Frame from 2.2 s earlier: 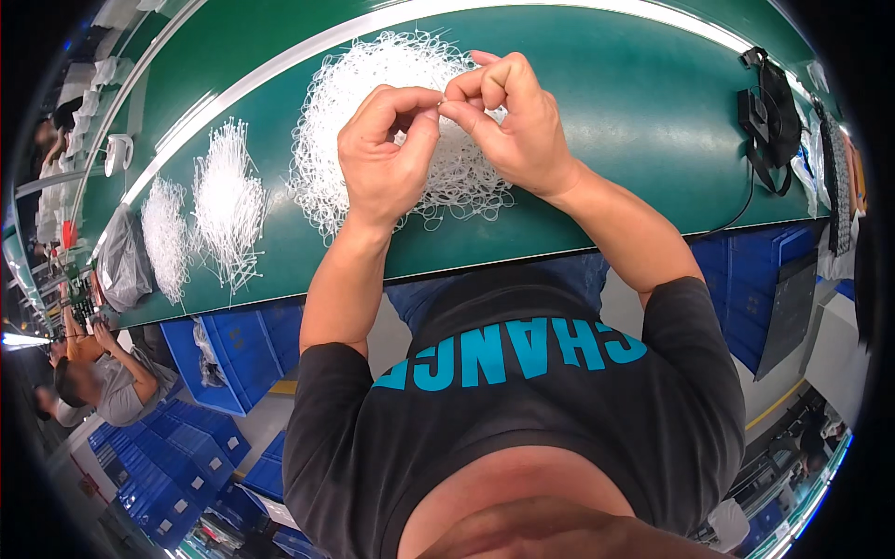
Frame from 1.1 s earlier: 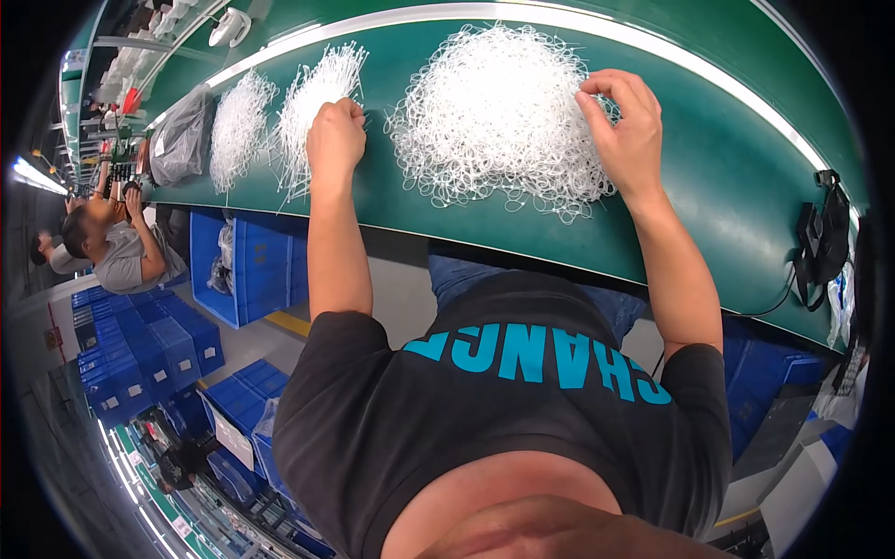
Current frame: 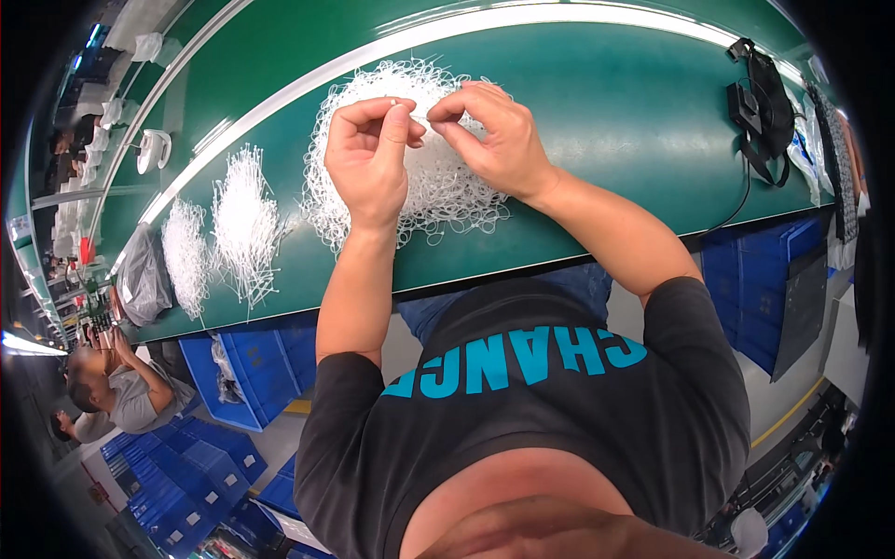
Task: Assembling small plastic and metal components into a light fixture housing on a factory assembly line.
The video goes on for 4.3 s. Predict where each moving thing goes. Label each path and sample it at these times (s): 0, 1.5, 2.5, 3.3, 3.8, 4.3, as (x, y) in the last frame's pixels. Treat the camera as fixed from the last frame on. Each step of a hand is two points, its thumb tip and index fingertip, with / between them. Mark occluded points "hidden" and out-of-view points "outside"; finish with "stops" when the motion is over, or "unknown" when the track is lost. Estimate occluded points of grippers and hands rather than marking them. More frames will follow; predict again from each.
white cable tie: hidden hidden hidden (254, 185) (410, 114) (434, 112)
left hand: (399, 108)/(390, 104) (429, 117)/(424, 108) (337, 114)/(331, 113) (249, 183)/(246, 181) (387, 103)/(400, 83) (430, 116)/(428, 99)
right hand: (445, 122)/(445, 118) (443, 117)/(459, 98) (467, 91)/(473, 77) (457, 101)/(460, 83) (429, 134)/(439, 118) (447, 113)/(451, 102)

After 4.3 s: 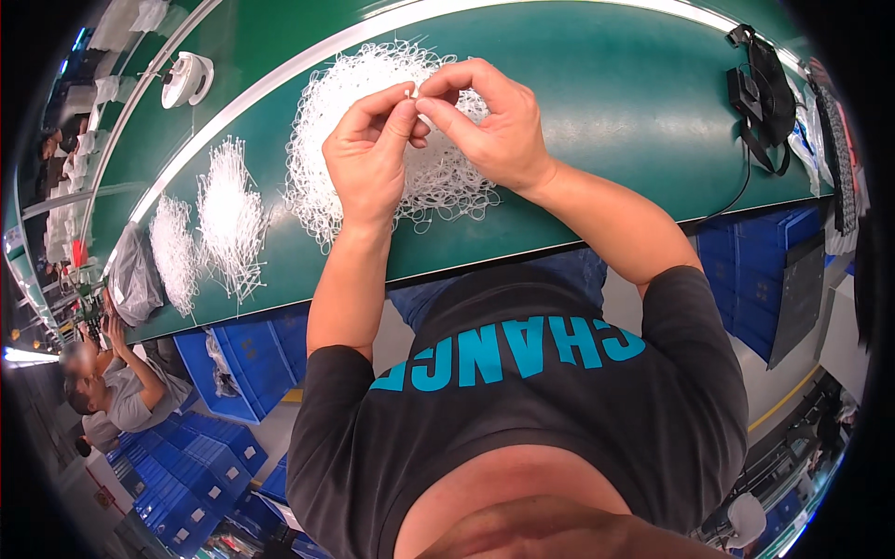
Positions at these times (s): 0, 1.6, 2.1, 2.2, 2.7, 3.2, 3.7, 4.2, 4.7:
round white fixture housing with wires: (186, 80) (186, 80) (186, 80) (186, 80) (186, 80) (186, 80) outside outside (628, 19)
white cable tie: (415, 98) (422, 104) (451, 94) (450, 91) (424, 114) hidden hidden hidden hidden
left hand: (412, 102)/(410, 84) (416, 110)/(415, 102) (437, 100)/(435, 92) (431, 99)/(427, 92) (414, 118)/(412, 112) (257, 28)/(267, 24) (256, 17)/(258, 21) outside (513, 25)/(494, 20)
right hand: (430, 99)/(433, 87) (431, 108)/(455, 91) (457, 102)/(458, 83) (462, 95)/(461, 82) (431, 107)/(431, 95) (452, 43)/(462, 35) (452, 35)/(459, 20) outside outside

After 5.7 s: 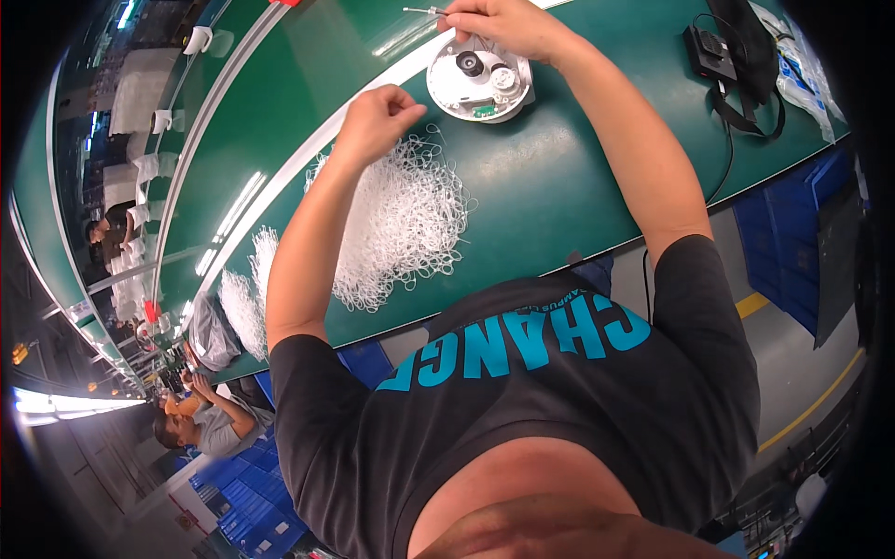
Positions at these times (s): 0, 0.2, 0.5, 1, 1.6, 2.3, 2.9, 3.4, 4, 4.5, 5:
round white fixture housing with wires: (480, 77) (480, 79) (477, 79) (473, 82) (470, 83) (471, 85) (459, 81) (458, 94) (445, 88) (336, 27) (365, 6)
white cable tie loop: (434, 133) (441, 134) (423, 100) (382, 32) (404, 22) (433, 42) hidden hidden hidden hidden hidden
left hand: (421, 110)/(407, 112) (446, 133)/(433, 131) (430, 132)/(432, 126) (381, 35)/(380, 25) (393, 21)/(397, 8) (432, 46)/(424, 43) (422, 60)/(425, 54) (422, 62)/(419, 59) (410, 81)/(409, 80) (315, 46)/(325, 44) (241, 171)/(245, 174)
right hand: (448, 17)/(443, 25) (446, 20)/(442, 30) (449, 30)/(440, 28) (435, 30)/(433, 36) (432, 33)/(430, 40) (433, 32)/(427, 31) (442, 9)/(437, 23) (444, 63)/(447, 55) outside (482, 15)/(485, 15) outside

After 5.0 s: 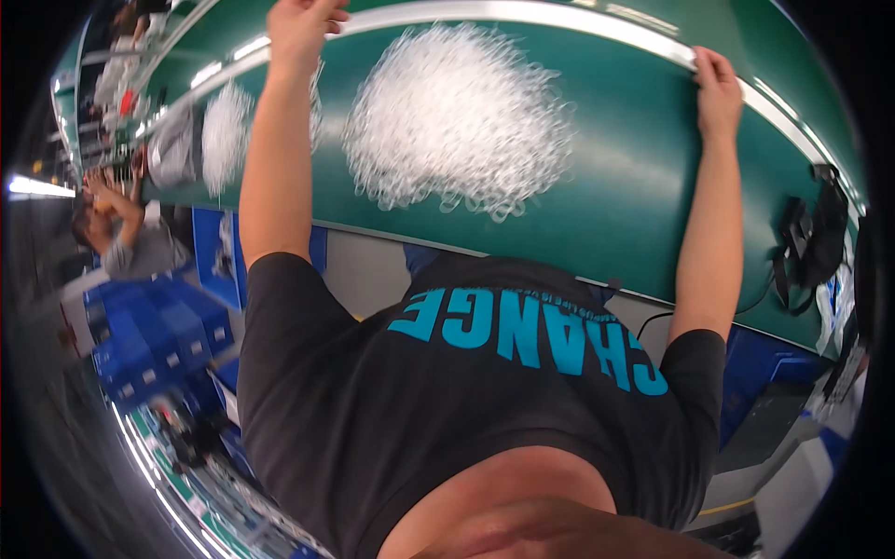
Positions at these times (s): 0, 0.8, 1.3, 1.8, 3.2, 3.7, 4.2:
white cable tie: hidden hidden hidden (376, 129) (436, 98) (435, 85) (438, 86)
left hand: outside (326, 158)/(320, 160) (321, 158)/(317, 158) (371, 117)/(371, 113) (420, 84)/(436, 80) (428, 86)/(431, 76) (433, 91)/(433, 82)
right hand: (697, 50)/(694, 45) (697, 64)/(701, 66) (687, 60)/(689, 62) (577, 69)/(577, 41) (451, 112)/(451, 99) (450, 97)/(446, 87) (451, 98)/(444, 87)

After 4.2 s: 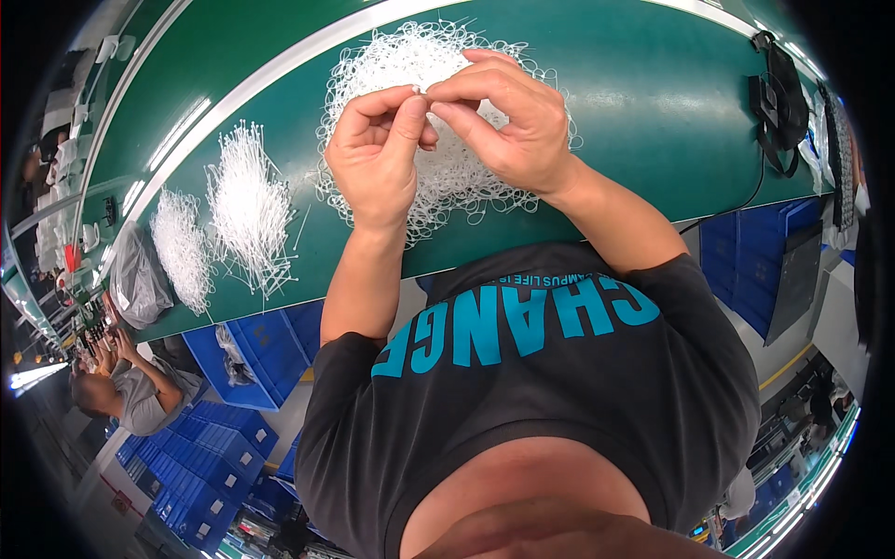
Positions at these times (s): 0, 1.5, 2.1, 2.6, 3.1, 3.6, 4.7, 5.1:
white cable tie: (301, 231) (301, 231) (301, 231) (310, 223) (303, 223) (410, 199) (412, 172) (411, 170)
left hand: (417, 102)/(410, 92) (425, 100)/(417, 89) (424, 109)/(411, 99) (298, 244)/(293, 246) (298, 242)/(294, 243) (403, 208)/(398, 207) (403, 173)/(392, 164) (404, 173)/(391, 164)
right hand: (444, 103)/(438, 92) (437, 106)/(465, 83) (463, 108)/(470, 93) (544, 100)/(545, 92) (513, 123)/(511, 115) (456, 177)/(437, 181) (435, 172)/(434, 166) (430, 175)/(426, 168)

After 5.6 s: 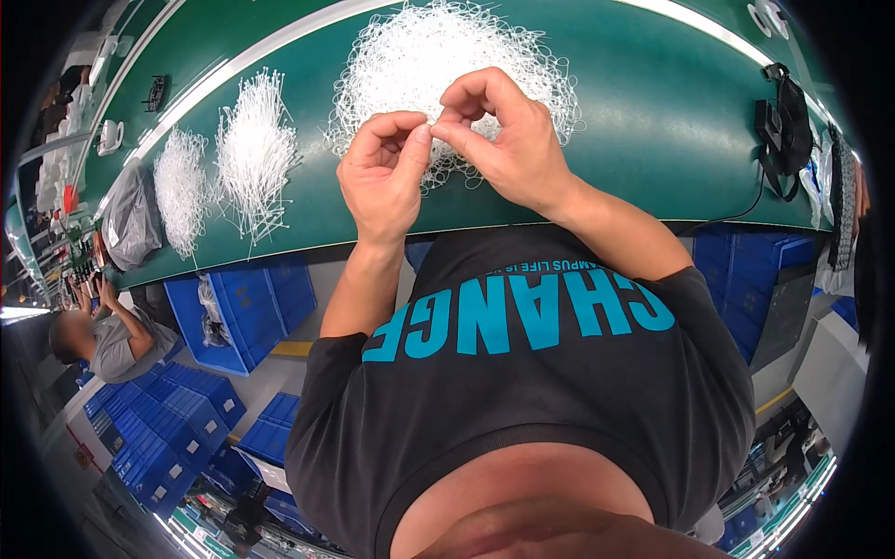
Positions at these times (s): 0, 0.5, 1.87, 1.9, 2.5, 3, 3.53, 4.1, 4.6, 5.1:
white cable tie: hidden hidden (401, 135) (403, 134) (407, 127) (408, 129) (420, 133) (425, 141) hidden hidden
white cable tie: hidden hidden hidden hidden hidden hidden hidden hidden (297, 164) (324, 135)
left hand: (424, 130)/(418, 118) (389, 132)/(380, 122) (378, 139)/(376, 125) (382, 136)/(379, 122) (389, 131)/(386, 119) (392, 134)/(390, 123) (406, 140)/(406, 127) (417, 146)/(417, 133) (298, 166)/(287, 158) (307, 132)/(301, 127)
right hand: (442, 126)/(450, 98) (476, 110)/(478, 97) (431, 146)/(426, 131) (434, 142)/(430, 128) (434, 127)/(427, 125) unknown

